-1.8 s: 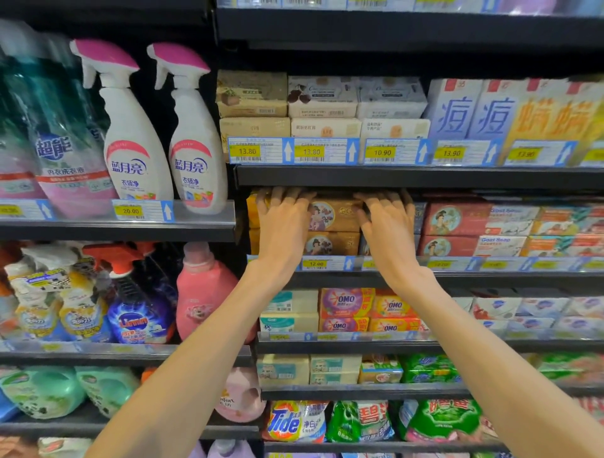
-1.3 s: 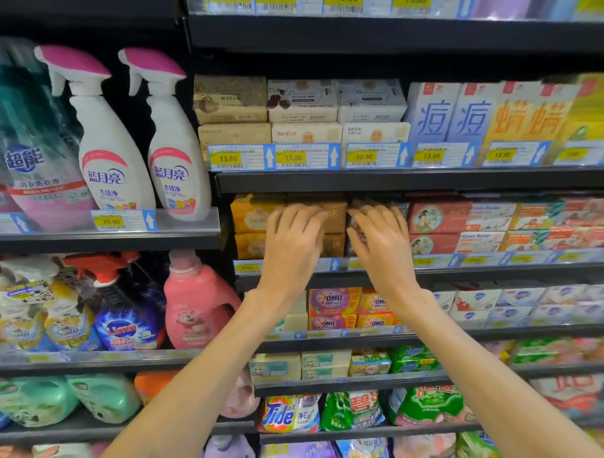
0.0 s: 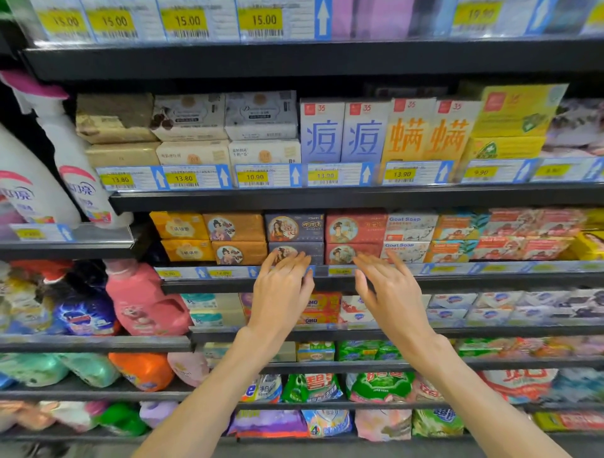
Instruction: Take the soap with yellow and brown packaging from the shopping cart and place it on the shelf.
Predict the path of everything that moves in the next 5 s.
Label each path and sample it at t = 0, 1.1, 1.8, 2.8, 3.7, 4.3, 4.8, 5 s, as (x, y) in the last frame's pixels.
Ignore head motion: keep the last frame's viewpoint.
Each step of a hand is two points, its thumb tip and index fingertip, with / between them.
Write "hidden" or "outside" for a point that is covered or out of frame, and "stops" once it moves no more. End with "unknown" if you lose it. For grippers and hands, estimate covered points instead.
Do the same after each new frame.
left hand: (307, 272)/(305, 259) (267, 229)/(269, 207) (264, 223)/(267, 210) (367, 273)/(374, 249) (348, 260)/(355, 244) (326, 223)/(324, 206) (325, 225)/(322, 212) (324, 225)/(322, 212)
right hand: (361, 271)/(357, 260) (322, 228)/(324, 210) (323, 222)/(321, 210) (412, 275)/(403, 259) (417, 265)/(407, 251) (389, 226)/(391, 208) (386, 222)/(386, 208) (386, 223)/(386, 209)

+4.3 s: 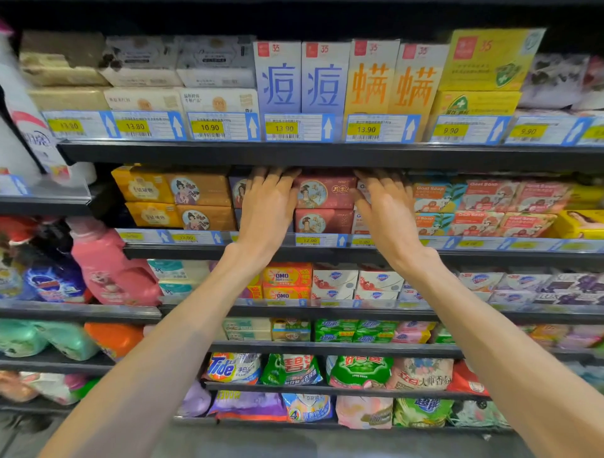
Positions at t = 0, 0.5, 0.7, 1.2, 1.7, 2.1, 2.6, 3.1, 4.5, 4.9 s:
left hand: (291, 186)/(292, 170) (291, 190)/(289, 176) (291, 189)/(290, 176) (291, 191)/(291, 176) (339, 226)/(343, 210) (393, 233)/(398, 211) (389, 236)/(397, 217) (370, 227)/(377, 213) (357, 195)/(362, 179) (412, 193)/(414, 175)
right hand: (358, 192)/(362, 174) (354, 188)/(356, 174) (354, 188)/(356, 175) (355, 189)/(355, 176) (373, 219)/(374, 200) (448, 236)/(442, 221) (443, 226)/(433, 208) (441, 216)/(431, 203) (415, 192)/(411, 182) (471, 199)/(473, 179)

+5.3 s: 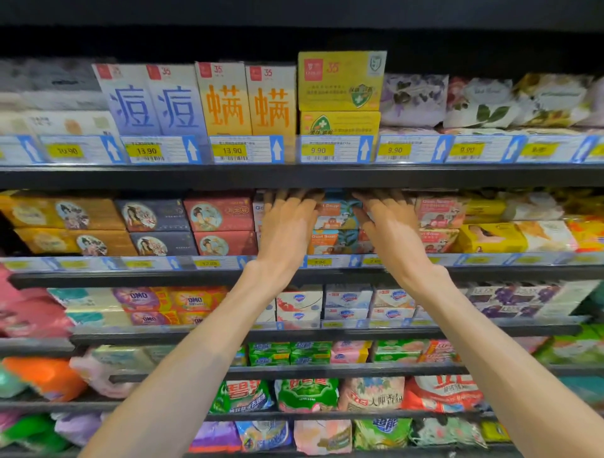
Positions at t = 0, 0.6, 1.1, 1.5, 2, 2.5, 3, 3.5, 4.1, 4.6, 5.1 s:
left hand: (310, 211)/(309, 207) (314, 208)/(313, 201) (314, 209)/(314, 195) (370, 253)/(376, 236) (416, 260)/(408, 242) (413, 254)/(405, 228) (401, 240)/(402, 221) (360, 216)/(358, 216) (356, 218)/(356, 217) (419, 243)/(426, 227) (415, 261)/(423, 250)
right hand: (361, 210)/(360, 195) (360, 209)/(361, 197) (361, 212)/(362, 195) (408, 253)/(403, 232) (459, 253)/(452, 237) (474, 257)/(463, 237) (458, 249)/(449, 232) (413, 206)/(410, 197) (414, 206)/(412, 199) (462, 238)/(455, 225) (459, 237)/(447, 226)

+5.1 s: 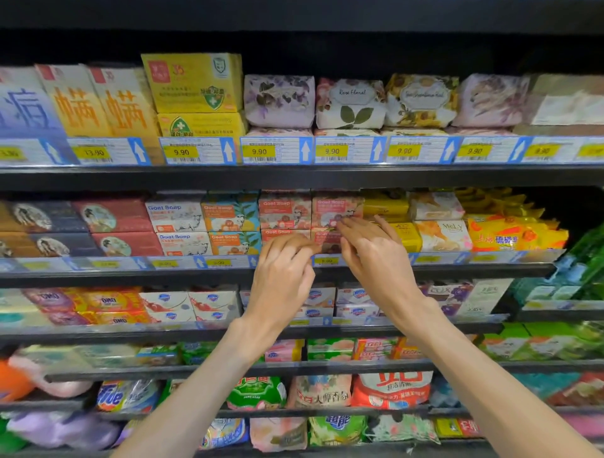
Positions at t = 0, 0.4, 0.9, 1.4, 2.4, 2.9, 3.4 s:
left hand: (305, 261)/(315, 250) (306, 212)/(307, 200) (306, 208)/(307, 206) (309, 209)/(308, 211) (312, 210)/(309, 210) (312, 216)/(309, 204) (280, 239)/(275, 225)
right hand: (346, 238)/(340, 226) (369, 208)/(373, 192) (363, 206)/(373, 207) (364, 208)/(372, 209) (364, 208)/(371, 208) (364, 216)/(370, 211) (353, 227)/(362, 210)

